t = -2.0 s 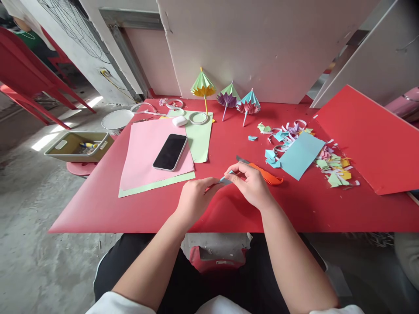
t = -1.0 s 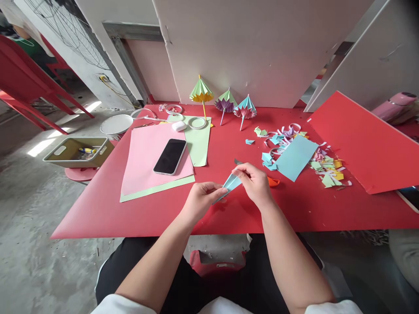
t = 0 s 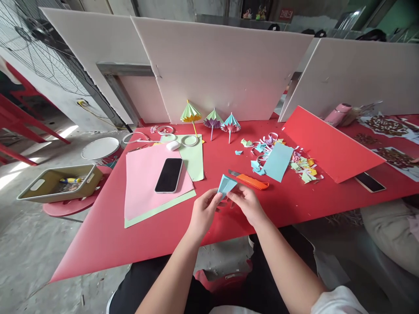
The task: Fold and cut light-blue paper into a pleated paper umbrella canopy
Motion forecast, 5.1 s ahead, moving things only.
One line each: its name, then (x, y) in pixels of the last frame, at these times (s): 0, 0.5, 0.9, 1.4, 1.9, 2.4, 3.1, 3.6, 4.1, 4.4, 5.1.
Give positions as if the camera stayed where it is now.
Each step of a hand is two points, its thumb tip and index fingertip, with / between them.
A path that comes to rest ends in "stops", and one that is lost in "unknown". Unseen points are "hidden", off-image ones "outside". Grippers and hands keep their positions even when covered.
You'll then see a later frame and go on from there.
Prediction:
folded light-blue paper: (226, 185) (229, 187) (234, 195) (231, 197) (236, 199) (233, 196) (236, 212) (240, 201) (237, 203) (236, 201) (229, 197)
left hand: (220, 193)/(224, 193) (223, 198)/(221, 192) (228, 207)/(226, 205) (229, 206)/(228, 204) (231, 209)/(227, 209) (231, 208)/(229, 196) (229, 212)/(230, 207) (235, 214)/(225, 186) (237, 213)/(232, 192) (234, 208)/(234, 211) (229, 213)/(233, 207)
right hand: (230, 191)/(227, 187) (230, 198)/(236, 181) (228, 206)/(232, 199) (232, 203)/(233, 196) (241, 211)/(227, 198) (233, 208)/(231, 194) (235, 214)/(234, 205) (235, 207)/(236, 202) (239, 193)/(240, 198) (235, 201)/(236, 197) (227, 196)/(225, 190)

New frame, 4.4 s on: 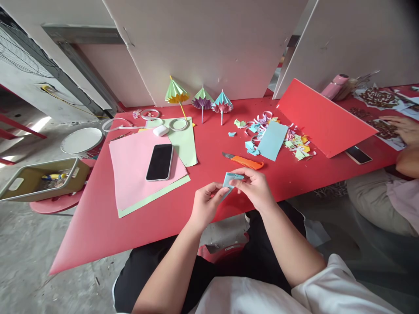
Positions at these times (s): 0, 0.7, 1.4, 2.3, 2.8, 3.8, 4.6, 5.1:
folded light-blue paper: (230, 181) (223, 179) (223, 184) stops
orange utility knife: (244, 161) (244, 161) (244, 161) (240, 163) (237, 182) (234, 183) stops
left hand: (228, 188)/(229, 191) (225, 194)/(228, 188) (225, 202)/(227, 194) (229, 193)/(223, 178) (230, 193)/(221, 188) (223, 209)/(228, 189) stops
right hand: (228, 181)/(230, 177) (222, 178)/(219, 173) (224, 189)/(223, 180) (241, 168)/(235, 161) (245, 191)/(233, 182) (251, 190)/(232, 185) (258, 189)/(231, 182) (253, 189)/(231, 184)

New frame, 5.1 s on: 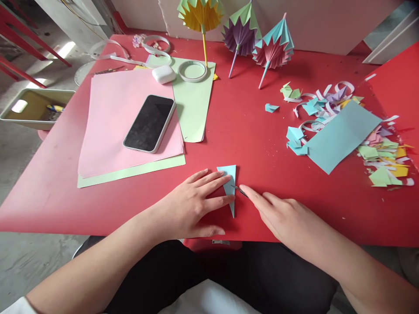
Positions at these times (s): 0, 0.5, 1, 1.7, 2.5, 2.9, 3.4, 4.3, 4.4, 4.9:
left hand: (223, 231)/(234, 198) (222, 228)/(234, 199) (218, 225)/(236, 197) (221, 227)/(236, 198) (222, 224)/(235, 197) (222, 227)/(235, 197) (223, 224)/(235, 197) (223, 218)/(235, 198) (223, 217)/(235, 198) (222, 220)/(237, 197)
right hand: (276, 210)/(244, 189) (282, 211)/(246, 186) (280, 214)/(243, 186) (279, 219)/(242, 184) (270, 214)/(244, 186) (275, 216)/(244, 187) (275, 215)/(245, 186) (279, 217)/(247, 189) (280, 218)/(247, 189) (290, 221)/(252, 191)

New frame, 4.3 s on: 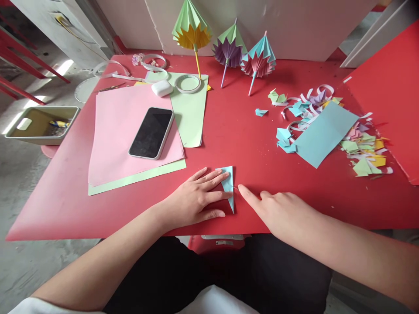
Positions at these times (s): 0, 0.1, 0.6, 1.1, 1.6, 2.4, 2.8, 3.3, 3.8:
folded light-blue paper: (228, 185) (229, 185) (229, 185) (229, 184) (229, 184) (229, 185) (226, 186) (223, 199) (219, 201)
orange utility knife: hidden hidden hidden (246, 193) (245, 193) (247, 193) (252, 193) (265, 188) (253, 194)
left hand: (223, 214)/(234, 195) (223, 213)/(234, 195) (223, 216)/(235, 195) (225, 220)/(235, 194) (225, 220)/(234, 194) (225, 220)/(234, 194) (228, 227)/(231, 194) (205, 219)/(232, 209) (206, 208)/(222, 195)
right hand: (275, 210)/(243, 187) (275, 211)/(244, 187) (284, 212)/(248, 188) (271, 205)/(242, 184) (275, 206)/(242, 184) (282, 208)/(243, 185) (278, 205)/(251, 184) (251, 195)/(251, 187) (239, 206)/(239, 190)

